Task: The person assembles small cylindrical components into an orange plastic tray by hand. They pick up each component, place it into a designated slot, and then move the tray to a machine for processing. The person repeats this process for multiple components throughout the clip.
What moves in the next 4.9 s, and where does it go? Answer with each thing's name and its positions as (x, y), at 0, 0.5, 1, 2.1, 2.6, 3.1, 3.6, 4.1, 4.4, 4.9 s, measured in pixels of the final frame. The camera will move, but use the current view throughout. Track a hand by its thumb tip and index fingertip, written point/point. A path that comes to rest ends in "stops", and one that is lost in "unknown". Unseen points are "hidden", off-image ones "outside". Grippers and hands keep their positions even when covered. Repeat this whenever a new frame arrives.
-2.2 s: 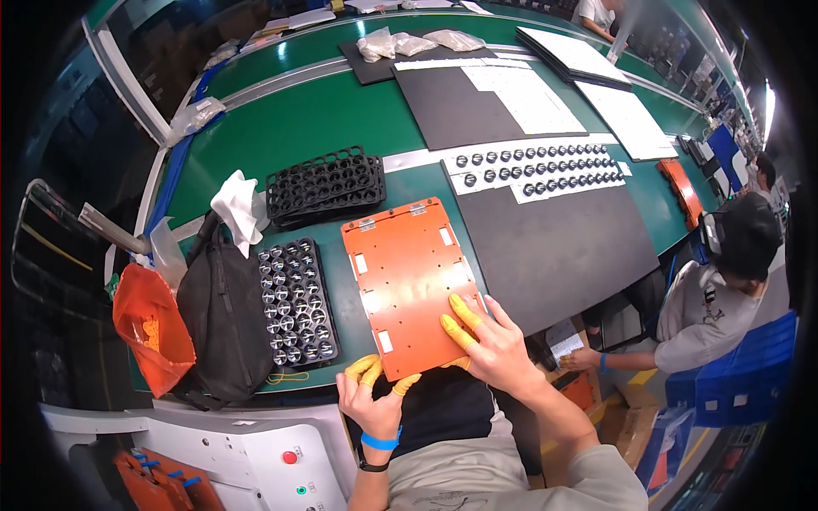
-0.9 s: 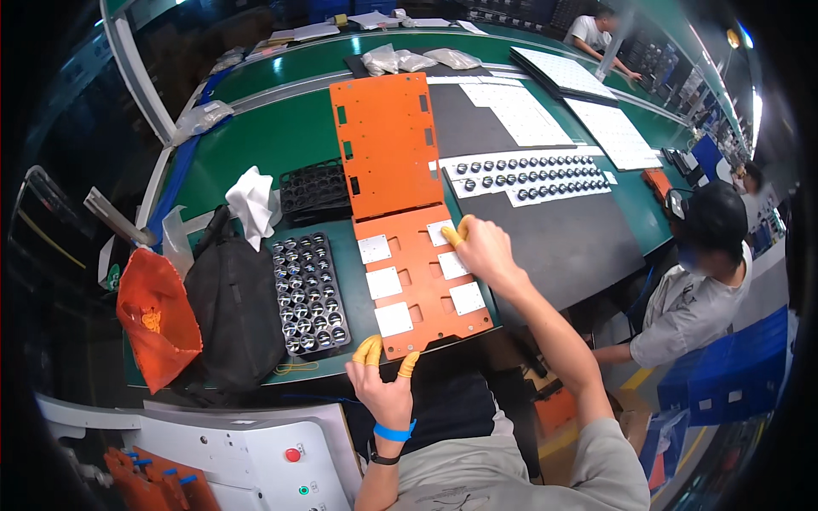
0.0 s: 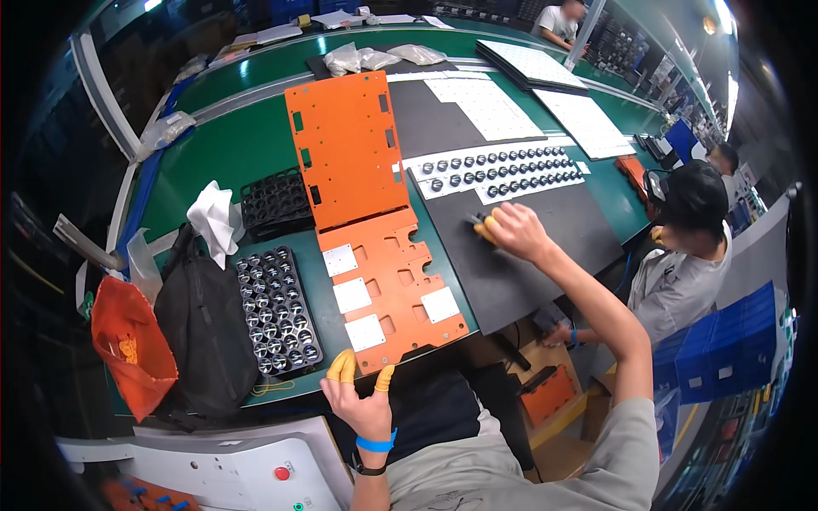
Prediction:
white square board with round lens: (484, 222) (499, 236) (483, 204) (482, 195) stops
white square board with round lens: (479, 230) (475, 245) (475, 245) (475, 245) (467, 229) (467, 201) stops
white square board with round lens: (440, 304) (440, 304) (440, 304) (440, 304) (440, 304) (440, 304) (440, 304) (439, 307) (449, 290) (457, 232)
right hand: (481, 228)/(495, 228) (503, 243)/(510, 230) (490, 210)/(485, 199) (485, 200)/(485, 185) (476, 235)/(477, 223) (477, 207)/(470, 195) (472, 206)/(469, 192) (440, 304)/(469, 294) (455, 276)/(473, 275) (475, 241)/(477, 225)

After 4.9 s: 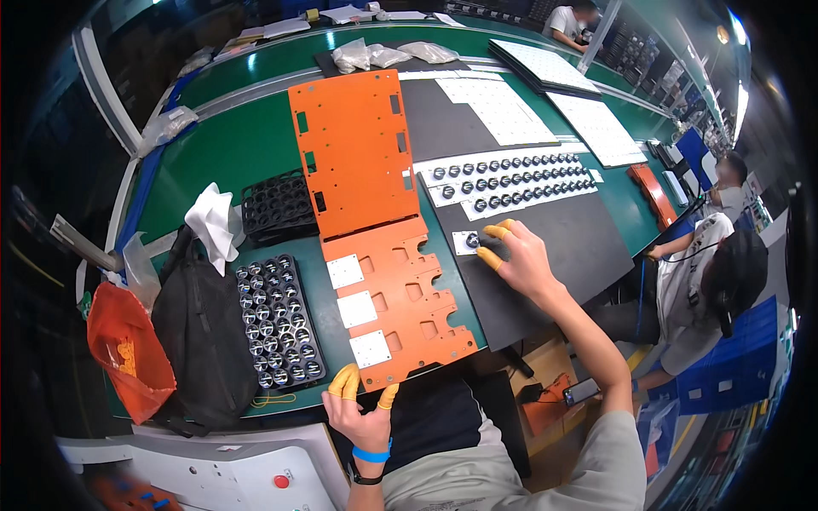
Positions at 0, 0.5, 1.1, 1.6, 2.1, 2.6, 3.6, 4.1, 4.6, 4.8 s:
white square board with round lens: (469, 241) (467, 215) (468, 207) stops
left hand: (399, 382)/(358, 368) (400, 382)/(356, 369) (398, 382)/(358, 369) (397, 383)/(355, 369) (367, 377)/(332, 364) (359, 374)/(327, 362) stops
right hand: (487, 251)/(490, 234) (473, 219)/(474, 206) (472, 212)/(475, 199) (434, 268)/(448, 268) (474, 340)/(483, 336) (480, 388)/(488, 381) (496, 428)/(497, 431) (478, 423)/(479, 420) (479, 416)/(483, 420) (503, 423)/(513, 423)

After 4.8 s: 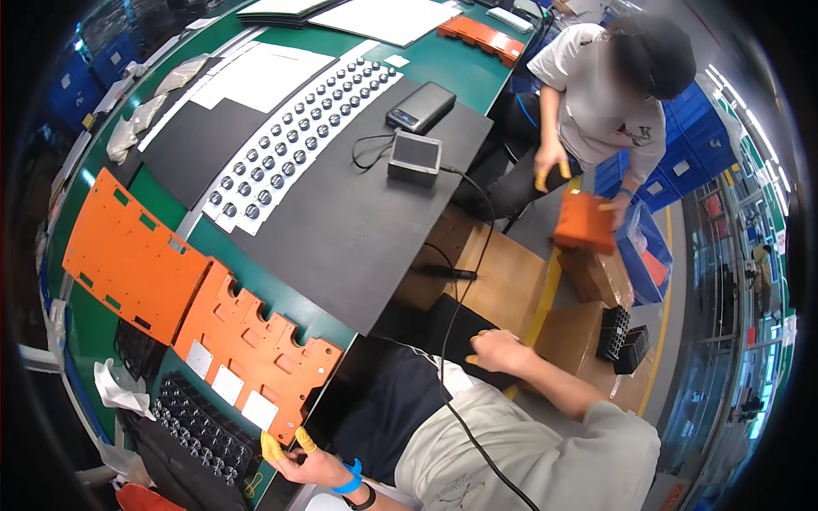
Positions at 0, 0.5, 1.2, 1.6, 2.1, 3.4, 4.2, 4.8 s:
right hand: (466, 356)/(478, 348) (417, 179)/(431, 120) (408, 186)/(413, 133) (402, 191)/(404, 129) (408, 236)/(420, 183) (391, 354)/(381, 347) (384, 366)/(374, 361) (387, 371)/(383, 366)

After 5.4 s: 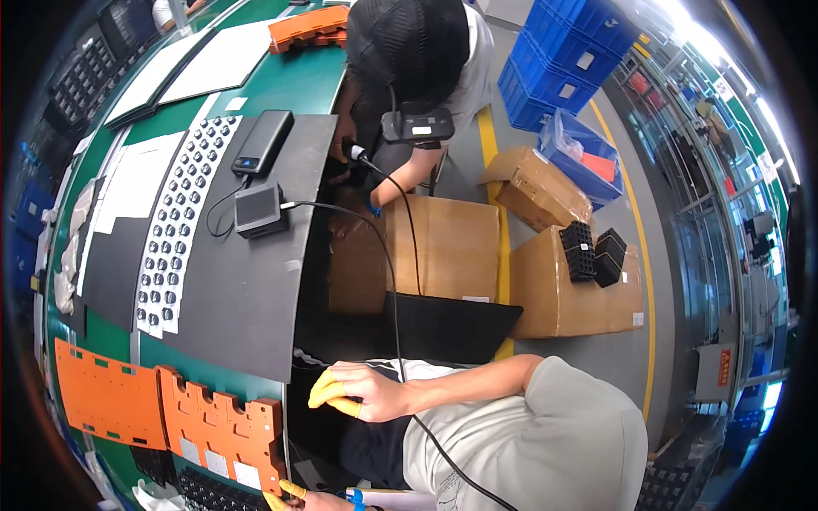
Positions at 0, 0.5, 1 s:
right hand: (330, 407)/(318, 404) (335, 401)/(321, 398) (506, 186)/(507, 182)

